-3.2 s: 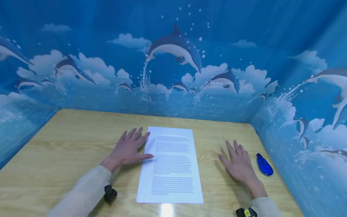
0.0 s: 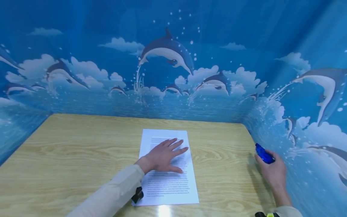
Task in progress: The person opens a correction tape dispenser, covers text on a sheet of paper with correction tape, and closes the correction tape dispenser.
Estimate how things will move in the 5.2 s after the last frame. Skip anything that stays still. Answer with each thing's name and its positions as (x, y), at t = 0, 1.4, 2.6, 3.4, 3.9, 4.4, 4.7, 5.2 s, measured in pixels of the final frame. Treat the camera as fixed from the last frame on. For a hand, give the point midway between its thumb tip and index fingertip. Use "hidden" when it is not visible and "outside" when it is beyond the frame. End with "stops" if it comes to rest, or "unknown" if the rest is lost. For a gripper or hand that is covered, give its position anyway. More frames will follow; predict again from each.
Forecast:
blue correction tape dispenser: (265, 155) (253, 151) (202, 146) (184, 146) (180, 145) (177, 146) stops
left hand: (185, 160) (175, 157) (156, 153) (155, 151) (164, 148) (167, 151) (167, 153) (170, 158)
right hand: (262, 152) (256, 150) (204, 145) (187, 143) (183, 142) (180, 142) stops

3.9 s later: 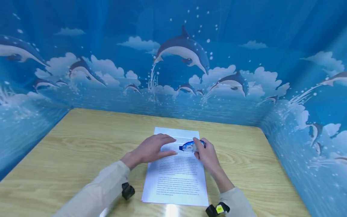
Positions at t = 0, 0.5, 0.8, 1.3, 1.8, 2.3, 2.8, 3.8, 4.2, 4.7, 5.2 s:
blue correction tape dispenser: (191, 146) (189, 147) (189, 147) (189, 149) (188, 151) (188, 151) (188, 152) (189, 153) (187, 145) (179, 137) (173, 139)
left hand: (176, 147) (179, 150) (178, 153) (181, 158) (182, 158) (183, 159) (176, 156) (160, 157) stops
right hand: (195, 143) (191, 143) (192, 143) (192, 145) (191, 147) (191, 148) (191, 149) (192, 150) (189, 141) (175, 133) (170, 136)

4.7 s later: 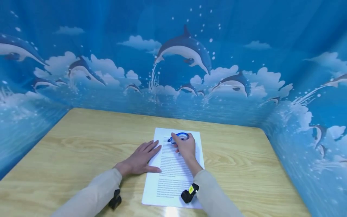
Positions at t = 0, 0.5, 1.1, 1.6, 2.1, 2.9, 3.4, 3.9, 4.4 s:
blue correction tape dispenser: (179, 138) (174, 139) (173, 140) (172, 138) (173, 139) (178, 140) (181, 140) (184, 140) (188, 140)
right hand: (176, 134) (171, 136) (170, 136) (168, 137) (169, 137) (173, 138) (177, 139) (180, 139) (183, 139)

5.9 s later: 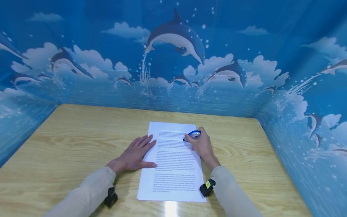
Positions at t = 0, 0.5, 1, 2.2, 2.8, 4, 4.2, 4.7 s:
blue correction tape dispenser: (194, 135) (196, 135) (199, 135) (205, 133) (189, 137) (179, 141) (180, 141) (180, 143)
right hand: (190, 135) (192, 135) (195, 135) (207, 127) (191, 133) (182, 138) (183, 138) (184, 141)

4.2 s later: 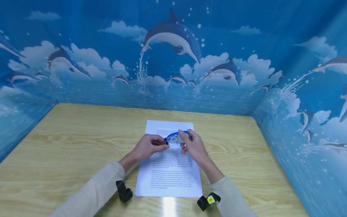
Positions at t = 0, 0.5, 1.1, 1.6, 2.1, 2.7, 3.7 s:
blue correction tape dispenser: (177, 138) (177, 140) (176, 145) (180, 142) (203, 136) (242, 142) (265, 153)
left hand: (168, 146) (165, 144) (163, 144) (160, 139) (167, 142) (186, 149) unknown
right hand: (180, 135) (181, 138) (177, 140) (179, 143) (200, 136) (239, 142) (263, 154)

